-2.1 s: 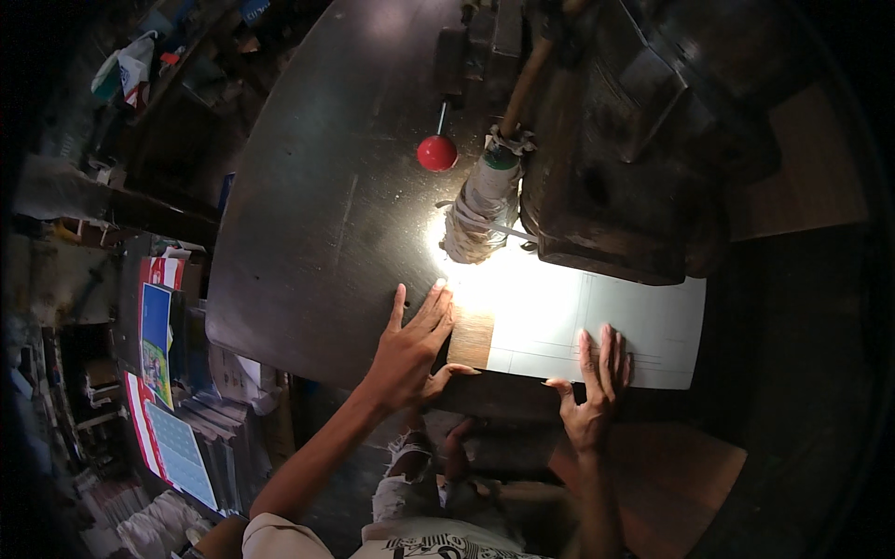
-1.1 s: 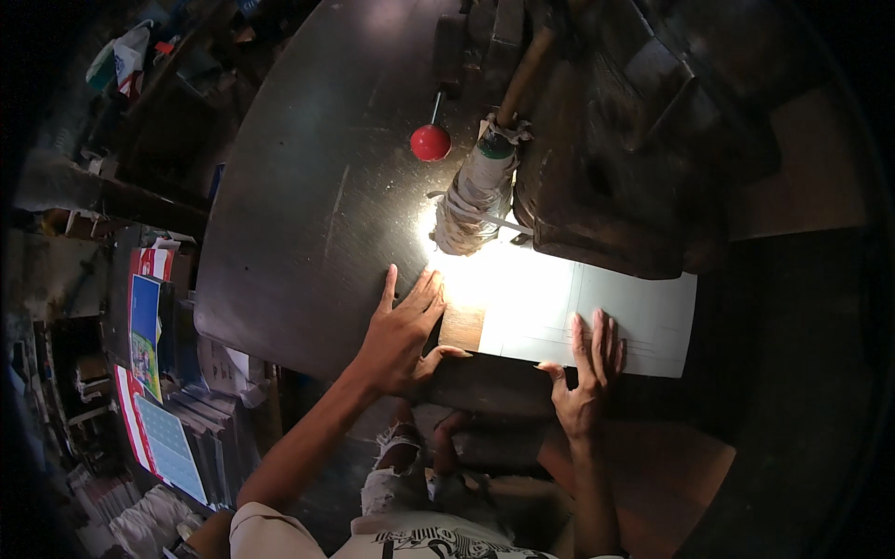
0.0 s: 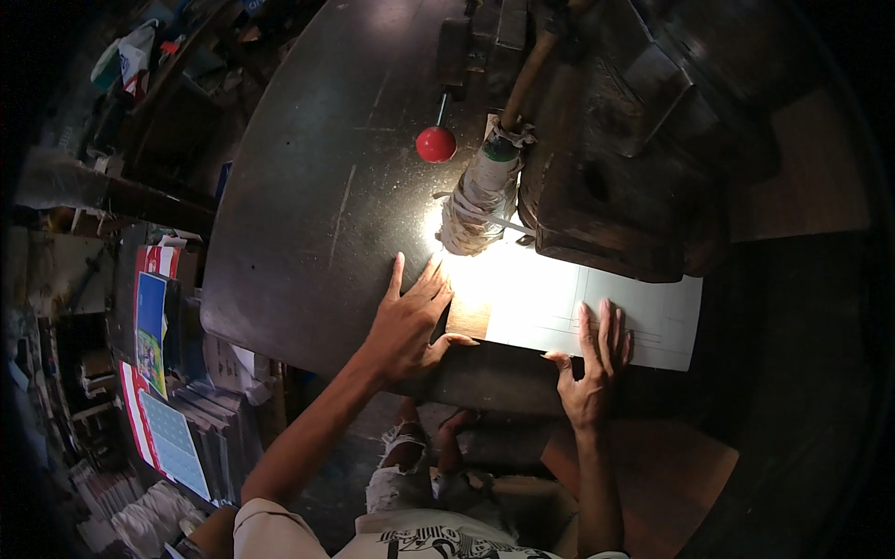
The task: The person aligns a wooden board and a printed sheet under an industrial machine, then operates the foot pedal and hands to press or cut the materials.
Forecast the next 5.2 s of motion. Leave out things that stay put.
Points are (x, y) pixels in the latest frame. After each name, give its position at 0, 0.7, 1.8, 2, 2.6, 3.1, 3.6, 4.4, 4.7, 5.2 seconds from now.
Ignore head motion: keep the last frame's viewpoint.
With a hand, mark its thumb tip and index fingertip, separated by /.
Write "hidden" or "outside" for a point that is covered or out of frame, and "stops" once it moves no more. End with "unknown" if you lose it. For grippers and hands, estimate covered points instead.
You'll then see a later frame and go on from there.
narrow wooden strip: (473, 291) (471, 285) (467, 275) (466, 275) (469, 274) (470, 265) (469, 264) (467, 258) (473, 252) (473, 250)
left hand: (456, 333)/(446, 282) (458, 329)/(443, 280) (452, 321)/(443, 281) (453, 320)/(442, 290) (453, 314)/(448, 280) (449, 306)/(448, 282) (459, 303)/(422, 291) (444, 295)/(422, 272) (450, 291)/(427, 270) (459, 282)/(423, 266)

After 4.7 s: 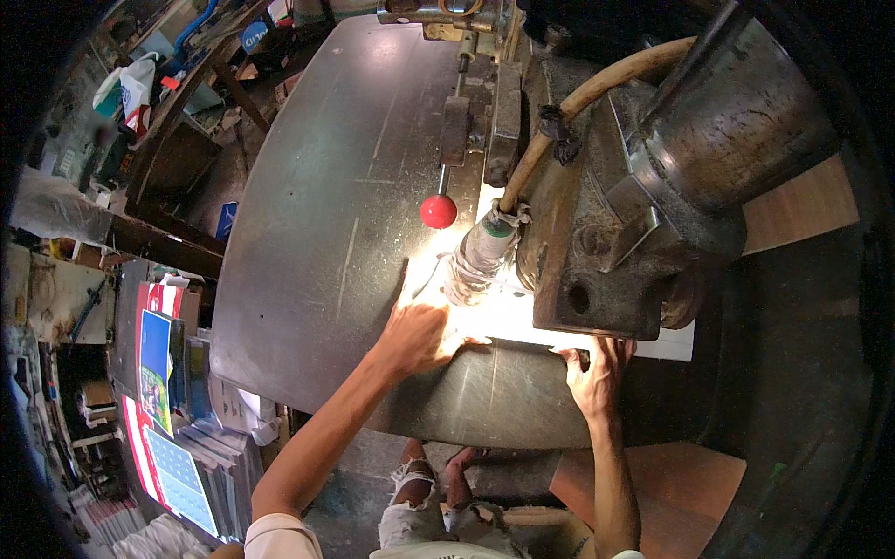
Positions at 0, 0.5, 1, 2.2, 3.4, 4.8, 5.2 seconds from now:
wooden board topped with white printed sheet: (573, 337) (571, 332) (569, 328) (524, 299) (524, 287) (649, 280) (651, 281)
narrow wooden strip: (475, 307) (475, 307) (475, 305) (485, 218) (484, 214) (488, 221) (503, 216)
left hand: (456, 341)/(435, 323) (464, 334)/(432, 320) (465, 332)/(435, 317) (466, 320)/(458, 294) (488, 306)/(479, 246) (450, 290)/(474, 236) (466, 267)/(485, 231)
right hand: (566, 347)/(582, 326) (565, 343)/(584, 309) (568, 335)/(574, 330) (567, 327)/(585, 309) (575, 309)/(582, 303) (560, 300)/(579, 280) (459, 348)/(474, 314)

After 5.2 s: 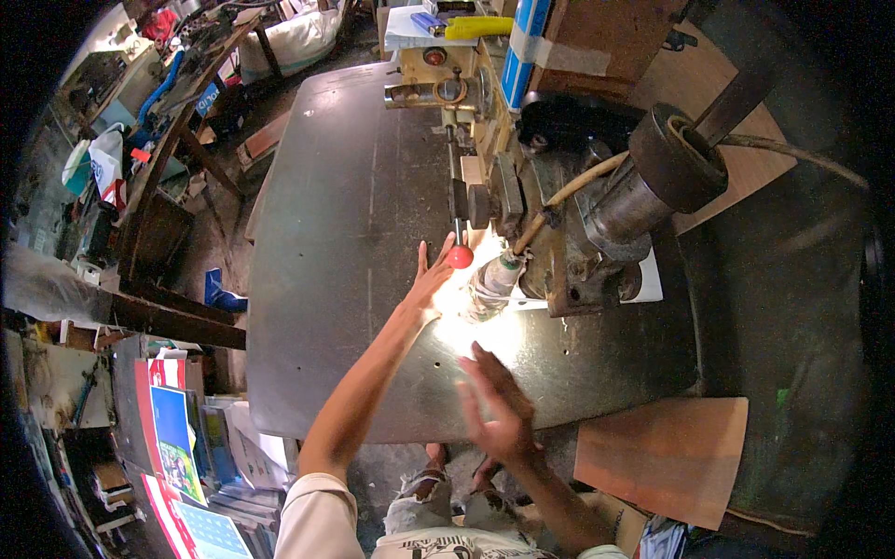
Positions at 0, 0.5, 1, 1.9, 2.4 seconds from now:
wooden board topped with white printed sheet: (645, 277) (645, 277) (645, 277) (563, 348) (580, 292)
narrow wooden strip: (473, 224) (464, 203) (427, 198) (314, 533) (339, 483)
left hand: (446, 286)/(457, 246) (468, 278)/(472, 243) (409, 242)/(436, 228) (328, 539)/(299, 543) (353, 518)/(331, 514)
right hand: (457, 383)/(466, 347) (366, 331)/(435, 253) (500, 395)/(503, 389) (601, 431)/(628, 390) (657, 351)/(673, 341)

